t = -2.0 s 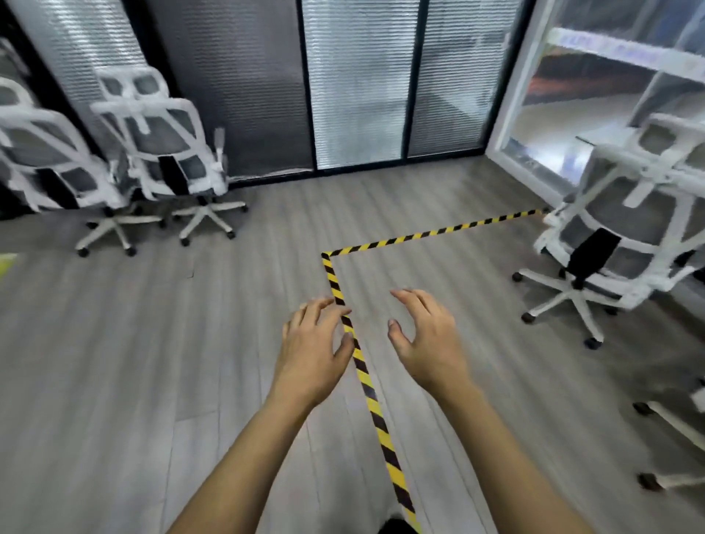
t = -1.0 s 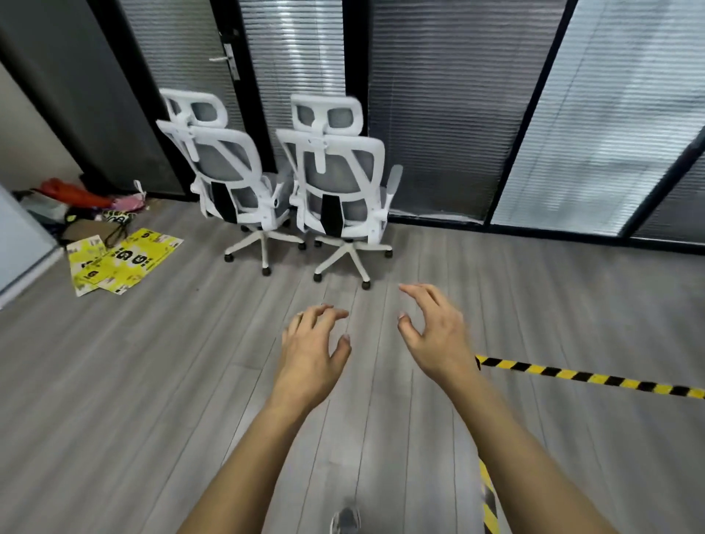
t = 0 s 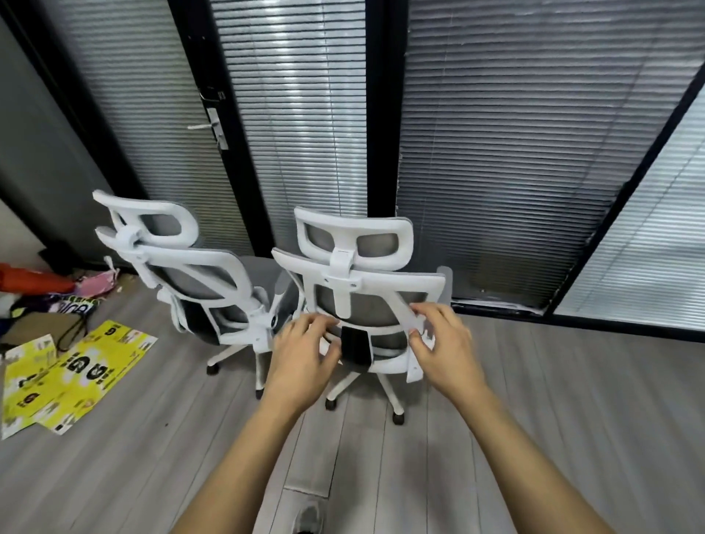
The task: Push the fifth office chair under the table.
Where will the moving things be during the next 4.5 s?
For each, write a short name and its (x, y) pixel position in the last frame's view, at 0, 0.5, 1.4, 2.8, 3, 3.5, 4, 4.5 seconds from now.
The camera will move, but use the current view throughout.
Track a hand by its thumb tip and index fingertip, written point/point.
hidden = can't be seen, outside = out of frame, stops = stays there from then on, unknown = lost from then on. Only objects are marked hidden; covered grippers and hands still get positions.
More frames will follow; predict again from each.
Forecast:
white mesh office chair: (358, 308) (363, 315) (414, 379) hidden hidden hidden hidden hidden
left hand: (335, 340)/(336, 324) (312, 270)/(313, 257) (367, 343)/(367, 325) unknown
right hand: (412, 331)/(410, 307) (369, 277)/(382, 268) (428, 364)/(460, 368) unknown

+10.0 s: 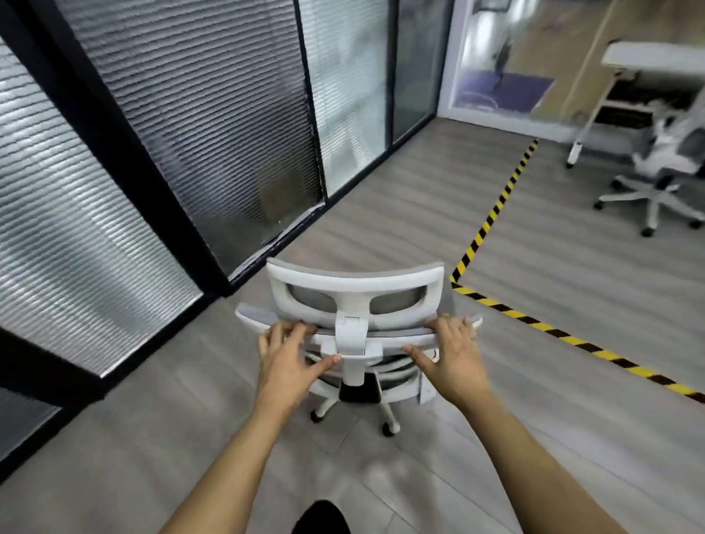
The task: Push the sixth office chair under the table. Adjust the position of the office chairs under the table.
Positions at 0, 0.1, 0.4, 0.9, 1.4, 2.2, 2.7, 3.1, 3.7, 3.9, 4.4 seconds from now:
white mesh office chair: (355, 344) (382, 337) (479, 312) (620, 280) outside outside outside outside stops
left hand: (341, 357)/(318, 330) (382, 342)/(360, 315) (500, 293)/(478, 266) (672, 234)/(648, 218) outside outside outside outside (679, 91)/(677, 88) (661, 87)/(661, 83) (666, 54)/(667, 52)
right hand: (407, 343)/(426, 331) (449, 337)/(465, 327) (563, 309)/(580, 308) outside outside outside outside outside outside (699, 90)/outside (693, 66)/(700, 58)

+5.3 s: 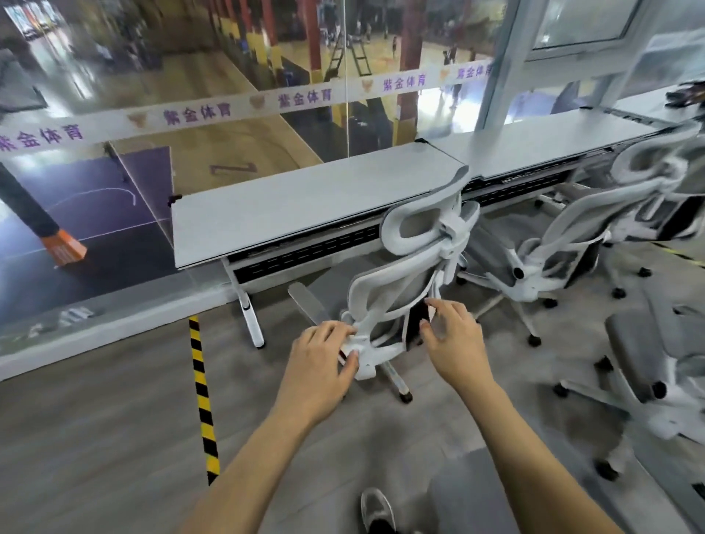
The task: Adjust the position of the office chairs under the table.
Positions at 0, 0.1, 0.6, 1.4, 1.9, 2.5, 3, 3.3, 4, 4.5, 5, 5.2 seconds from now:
white mesh office chair: (391, 295) (391, 295) (414, 282) (382, 297) (377, 298) (388, 291) (381, 286) (368, 284) stops
white mesh office chair: (567, 237) (567, 237) (567, 237) (567, 237) (567, 237) (567, 237) (567, 237) (567, 237) (567, 237) (567, 237) (586, 230) (597, 230)
left hand: (358, 345)/(358, 326) (373, 313)/(373, 293) (392, 270)/(384, 253) (337, 270)/(328, 269) (330, 272)/(324, 271) (348, 256)/(340, 258) (346, 259)/(340, 252) (372, 259)/(374, 248) (533, 216)/(539, 209) (591, 180)/(594, 177) (606, 167)/(605, 165) (623, 180)/(612, 180)
right hand: (426, 317)/(428, 298) (434, 290)/(437, 273) (449, 229)/(455, 214) (408, 239)/(415, 228) (421, 241)/(422, 239) (437, 235)/(437, 230) (437, 233)/(439, 225) (449, 246)/(455, 231) (577, 230)/(588, 218) (632, 195)/(641, 185) (673, 160)/(675, 157) (686, 157)/(687, 155)

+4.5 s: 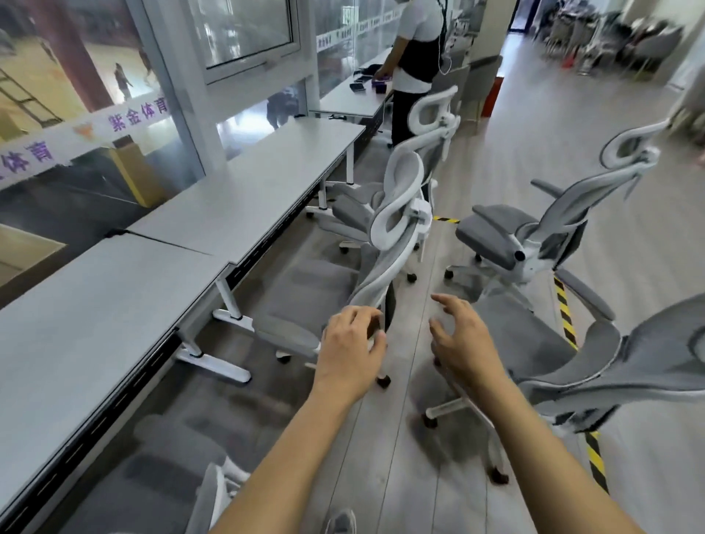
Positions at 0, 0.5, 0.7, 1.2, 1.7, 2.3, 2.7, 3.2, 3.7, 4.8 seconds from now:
white mesh office chair: (358, 284) (375, 273) (383, 264) (374, 266) (359, 281) (357, 278) (440, 123) stops
left hand: (381, 332)/(379, 317) (372, 255)/(368, 248) (393, 255)/(380, 253) (400, 251)/(378, 264) (373, 274)/(352, 285) (366, 277)/(342, 287) (367, 247)/(355, 250) (368, 163)/(350, 157) (385, 133)/(367, 129) (415, 126)/(408, 117)
right hand: (433, 319)/(432, 296) (426, 217)/(423, 209) (426, 198)/(424, 192) (415, 193)/(402, 200) (394, 208)/(388, 204) (389, 212)/(383, 205) (394, 194)/(385, 183) (376, 135)/(365, 125) (372, 131)/(362, 122) (428, 117)/(423, 108)

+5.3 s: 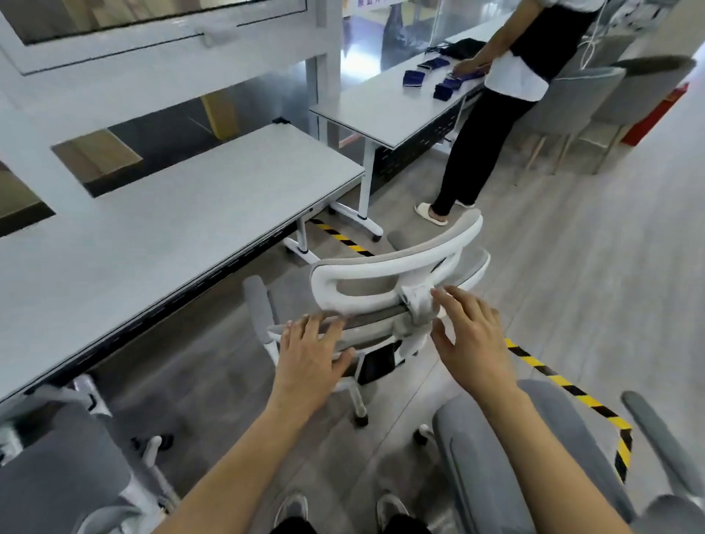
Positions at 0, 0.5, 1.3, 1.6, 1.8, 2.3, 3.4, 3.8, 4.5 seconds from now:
white mesh office chair: (380, 319) (404, 317) (368, 315) (363, 316) (360, 320) (331, 322) stops
left hand: (350, 347)/(339, 322) (374, 348)/(357, 340) (350, 343)/(335, 333) (349, 343)/(334, 333) (351, 345)/(337, 334) (435, 351)/(423, 334) (407, 363)/(389, 337) (672, 481)/(641, 443) outside
right hand: (445, 325)/(444, 294) (463, 296)/(456, 269) (428, 274)/(422, 254) (426, 276)/(421, 255) (428, 275)/(422, 252) (497, 291)/(493, 264) (569, 340)/(560, 307) outside/(692, 355) outside

